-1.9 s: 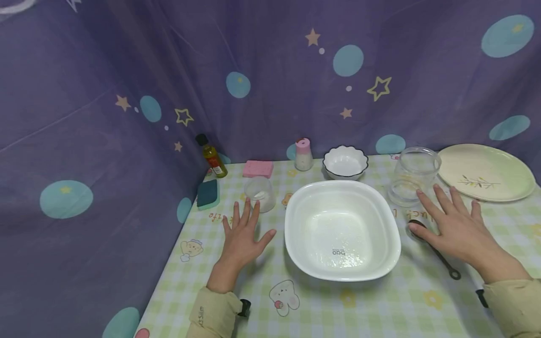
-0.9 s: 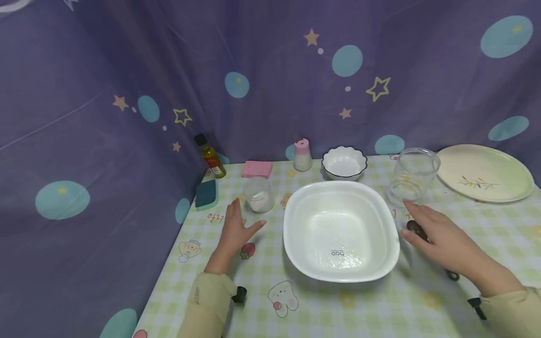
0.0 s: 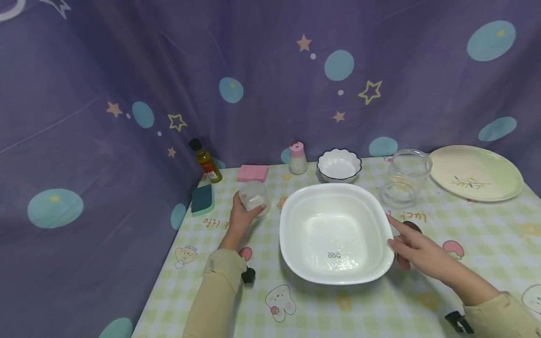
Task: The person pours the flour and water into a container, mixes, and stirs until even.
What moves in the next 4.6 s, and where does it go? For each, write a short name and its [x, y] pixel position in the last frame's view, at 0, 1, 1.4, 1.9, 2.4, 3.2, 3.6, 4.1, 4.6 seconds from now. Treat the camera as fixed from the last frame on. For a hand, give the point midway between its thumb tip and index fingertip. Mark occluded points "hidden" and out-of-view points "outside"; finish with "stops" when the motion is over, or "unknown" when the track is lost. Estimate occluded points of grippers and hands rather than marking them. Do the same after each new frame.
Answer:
small translucent plastic cup: [254, 197] [254, 192] [274, 189] [310, 203] [320, 211] [327, 218] [317, 205] [289, 186] [257, 177]
left hand: [246, 197] [249, 191] [269, 190] [300, 202] [315, 205] [321, 209] [311, 206] [283, 186] [250, 176]

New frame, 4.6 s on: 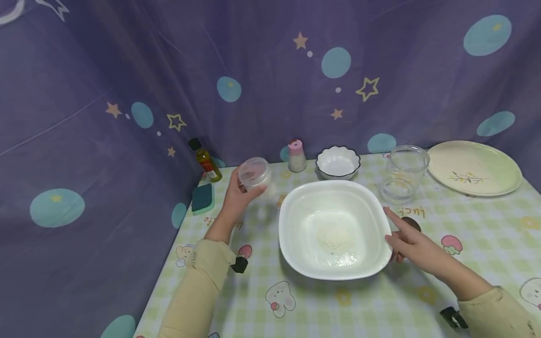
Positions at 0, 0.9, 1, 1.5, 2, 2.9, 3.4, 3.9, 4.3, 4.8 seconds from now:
small translucent plastic cup: [255, 176] [257, 197] stops
left hand: [249, 174] [248, 194] [249, 195] [244, 197] [251, 205] [277, 232] stops
right hand: [379, 221] [379, 221] [379, 221] [380, 221] [380, 222] [383, 220] [406, 204] [422, 186] [418, 177] [407, 176]

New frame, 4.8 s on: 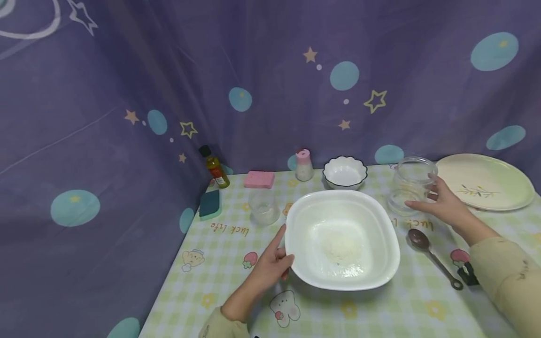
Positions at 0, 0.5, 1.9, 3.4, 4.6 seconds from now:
large clear measuring cup: [412, 186] [411, 186] [414, 177] [385, 192] [375, 199]
right hand: [414, 186] [410, 185] [409, 179] [390, 189] [385, 197]

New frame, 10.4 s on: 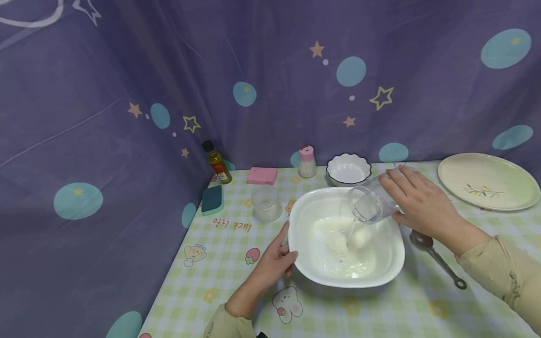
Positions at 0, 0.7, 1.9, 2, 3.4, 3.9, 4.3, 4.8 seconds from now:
large clear measuring cup: [374, 200] [374, 200] [379, 194] [379, 194] [413, 173] [414, 180] [411, 183] [412, 186]
right hand: [382, 195] [381, 195] [385, 191] [386, 191] [407, 177] [407, 179] [405, 181] [406, 185]

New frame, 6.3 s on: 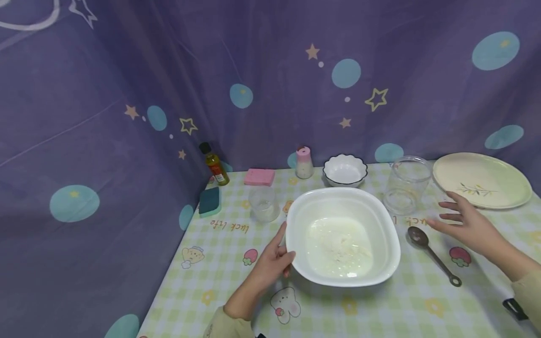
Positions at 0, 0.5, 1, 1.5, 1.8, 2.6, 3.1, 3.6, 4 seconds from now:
dark brown spoon: [434, 255] [434, 255] [434, 255] [433, 255] [434, 256] [434, 248] [440, 225] [430, 204] [407, 209]
right hand: [433, 205] [438, 226] [437, 256] [439, 271] [440, 272] [446, 261] [459, 234] [456, 209] [427, 209]

